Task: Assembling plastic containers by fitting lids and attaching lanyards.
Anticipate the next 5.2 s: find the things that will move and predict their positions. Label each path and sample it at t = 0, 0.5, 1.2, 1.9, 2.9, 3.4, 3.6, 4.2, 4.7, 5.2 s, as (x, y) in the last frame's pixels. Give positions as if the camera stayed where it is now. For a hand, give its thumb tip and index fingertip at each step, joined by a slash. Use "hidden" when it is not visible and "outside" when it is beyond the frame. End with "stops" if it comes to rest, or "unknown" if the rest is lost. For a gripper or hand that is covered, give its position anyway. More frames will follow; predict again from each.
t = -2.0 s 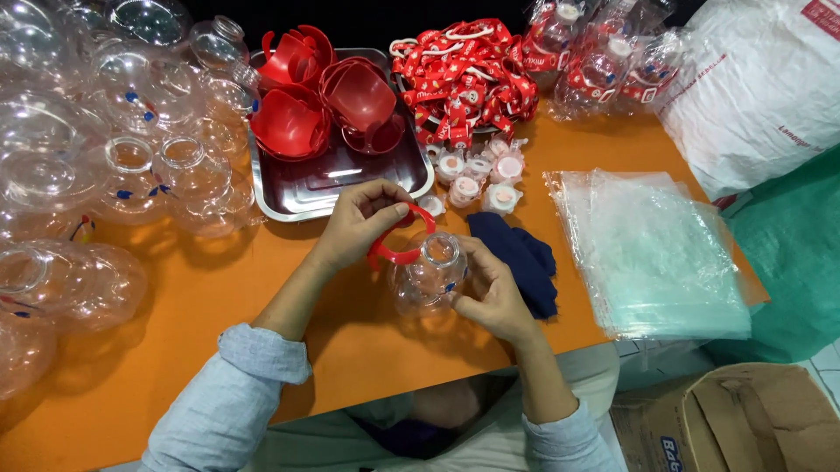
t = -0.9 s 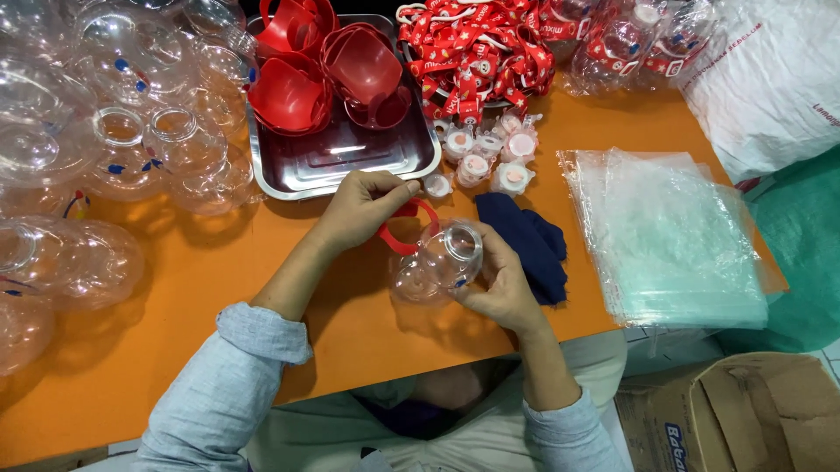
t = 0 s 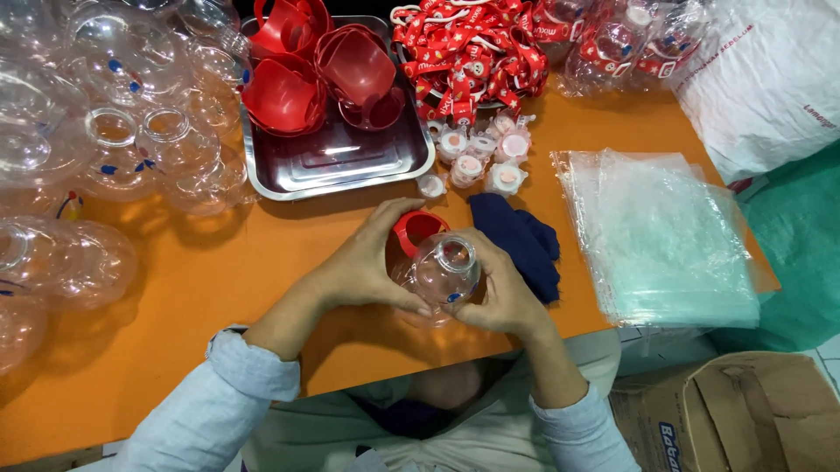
clear snowman-shaped bottle: (440, 273) (437, 264) (442, 258) (443, 245) (422, 218) (388, 178) (393, 186) (396, 196) (405, 215) (409, 221)
red plastic cape collar: (419, 231) (421, 225) (429, 222) (431, 227) (420, 215) (386, 179) (387, 186) (392, 196) (398, 208) (399, 213)
left hand: (429, 321)/(425, 205) (427, 318)/(425, 205) (442, 308)/(423, 244) (450, 307)/(435, 204) (436, 268)/(420, 193) (417, 230)/(367, 155) (420, 237)/(379, 162) (417, 246)/(389, 164) (414, 265)/(399, 173) (421, 269)/(403, 178)
right hand: (438, 308)/(431, 244) (426, 298)/(438, 241) (433, 296)/(450, 239) (435, 278)/(445, 208) (418, 280)/(429, 194) (402, 245)/(428, 163) (400, 253)/(416, 177) (409, 254)/(427, 167) (394, 272)/(408, 184) (404, 279)/(417, 186)

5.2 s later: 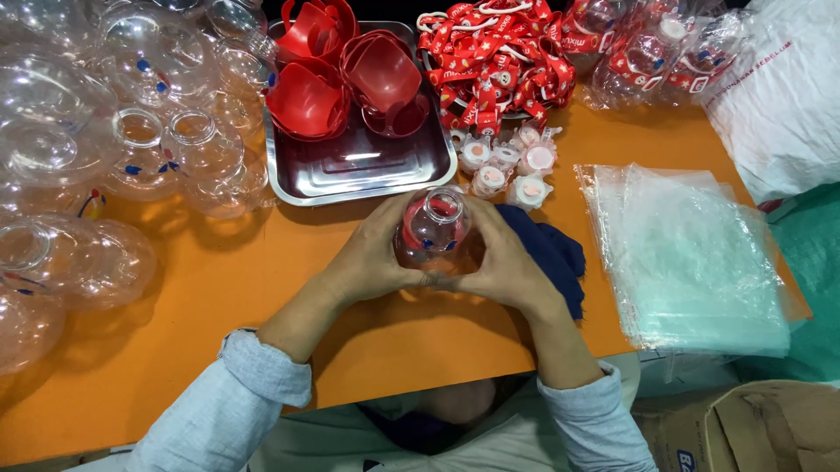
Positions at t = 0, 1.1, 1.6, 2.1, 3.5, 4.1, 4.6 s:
clear snowman-shaped bottle: (436, 233) (423, 223) (433, 245) (434, 247) (433, 256) (438, 230) (429, 230)
red plastic cape collar: (427, 224) hidden (436, 248) (431, 254) (434, 260) (432, 225) (422, 235)
dark blue cloth: (549, 254) (438, 251) (466, 288) (466, 294) (488, 271) (460, 288) (482, 294)
left hand: (446, 283)/(432, 189) (412, 215)/(427, 225) (413, 220)/(445, 230) (437, 231)/(450, 241) (426, 275)/(428, 233) (458, 264)/(427, 189) (438, 253)/(421, 193)
right hand: (429, 292)/(446, 198) (418, 281)/(430, 240) (484, 249)/(470, 216) (486, 201)/(441, 204) (471, 189)/(442, 190) (456, 222)/(442, 221) (487, 244)/(478, 278)

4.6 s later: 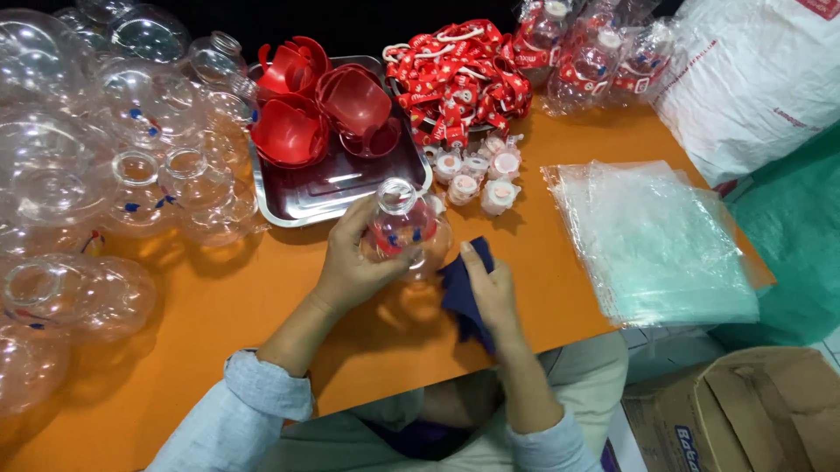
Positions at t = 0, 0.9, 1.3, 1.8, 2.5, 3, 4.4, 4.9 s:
clear snowman-shaped bottle: (406, 229) (412, 241) (463, 273) stops
red plastic cape collar: (400, 236) (400, 239) (454, 269) stops
dark blue cloth: (466, 291) (476, 282) (524, 313) stops
red lanyard with white ring: hidden hidden hidden hidden (454, 99) (467, 46) (528, 290) (514, 321)
left hand: (419, 254)/(398, 201) (424, 275)/(408, 209) (386, 239)/(385, 197) (423, 109)/(423, 103) (436, 126)/(444, 120) (444, 25)/(454, 17) (501, 273)/(530, 239) (500, 319)/(499, 306)
right hand: (466, 245)/(461, 278) (472, 246)/(501, 233) (481, 220)/(497, 212) (470, 130)/(469, 119) (469, 118)/(464, 113) outside/(496, 3) (552, 274)/(551, 229) (570, 296)/(545, 285)

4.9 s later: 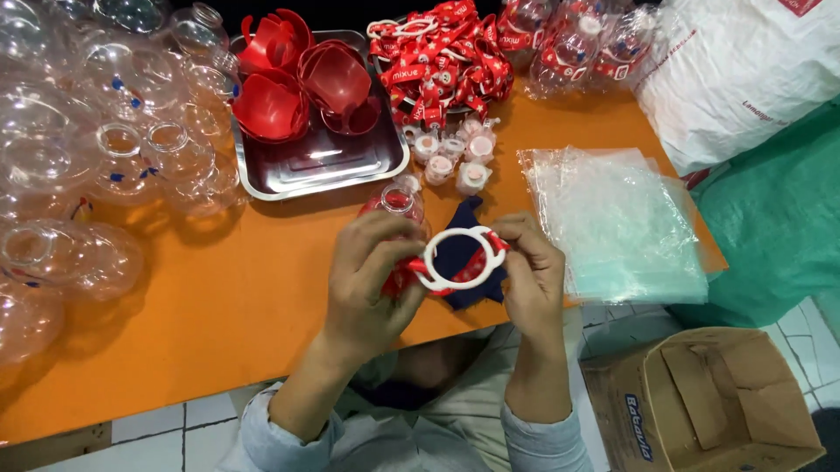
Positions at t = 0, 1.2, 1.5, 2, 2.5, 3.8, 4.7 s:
red lanyard with white ring: (446, 265) (444, 239) (469, 220) (529, 189) (561, 199) (401, 221) (321, 178)
left hand: (429, 260)/(426, 247) (412, 264)/(398, 231) (384, 236)/(397, 233) (357, 257)/(375, 223) (367, 269)/(373, 257) (296, 214)/(316, 202) (142, 122)/(141, 136)
right hand: (501, 247)/(481, 237) (501, 207)/(499, 197) (553, 174)/(548, 159) (687, 103)/(699, 92) (765, 82)/(748, 83) (529, 162)/(512, 158) (519, 213)/(517, 208)

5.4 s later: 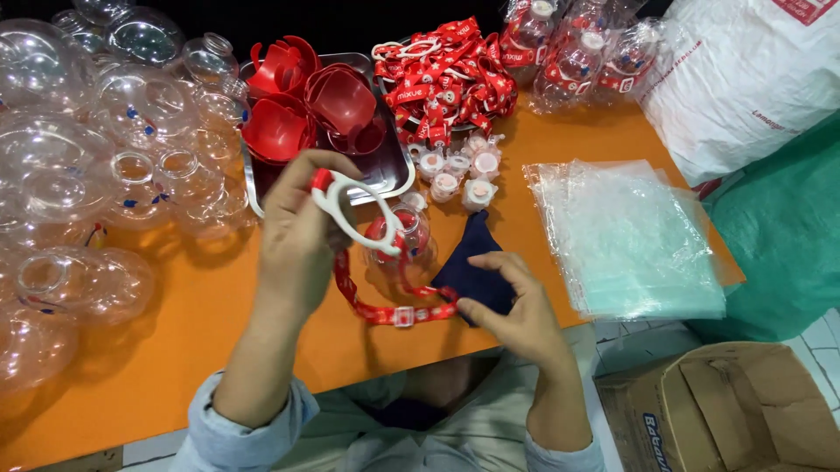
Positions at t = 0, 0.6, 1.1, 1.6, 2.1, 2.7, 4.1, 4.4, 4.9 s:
red lanyard with white ring: (374, 262) (454, 282) (497, 238) (452, 244) (469, 271) (381, 239) (382, 211) (373, 218) (375, 299)
left hand: (337, 182)/(356, 176) (422, 272)/(425, 273) (323, 243)/(347, 234) (321, 245)/(317, 245) (335, 302)/(349, 261) (197, 260)/(171, 154) (297, 219)/(275, 46) (250, 241)/(215, 94) (210, 357)/(268, 272)
right hand: (462, 303)/(470, 261) (510, 252)/(505, 249) (687, 210)/(670, 211) (596, 227)/(592, 224) (568, 237)/(578, 251) (512, 258)/(518, 252) (486, 250)/(468, 244) (515, 224)/(503, 214) (459, 283)/(485, 310)

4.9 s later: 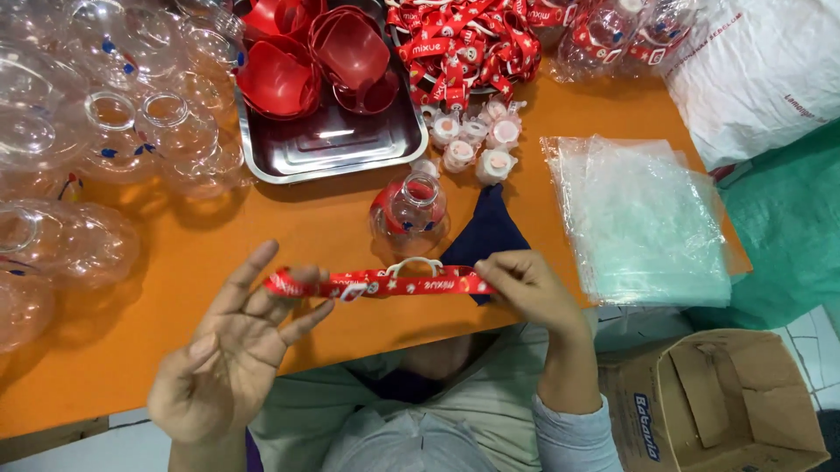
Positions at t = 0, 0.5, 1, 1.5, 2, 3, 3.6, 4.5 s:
red lanyard with white ring: (391, 281) (371, 272) (384, 260) (439, 255) (415, 238) (414, 230) (411, 239) (407, 241)
left hand: (212, 345)/(273, 246) (332, 272)/(305, 242) (397, 278)/(385, 277) (429, 252)/(427, 258) (421, 220)/(407, 224) (422, 203)/(417, 199) (410, 199)/(407, 196) (398, 204)/(400, 208)
right hand: (476, 265)/(503, 295) (433, 265)/(437, 249) (432, 272)/(430, 271) (469, 233)/(465, 237) (442, 192)/(448, 202) (450, 189)/(458, 205) (448, 182)/(451, 206) (444, 188)/(450, 214)

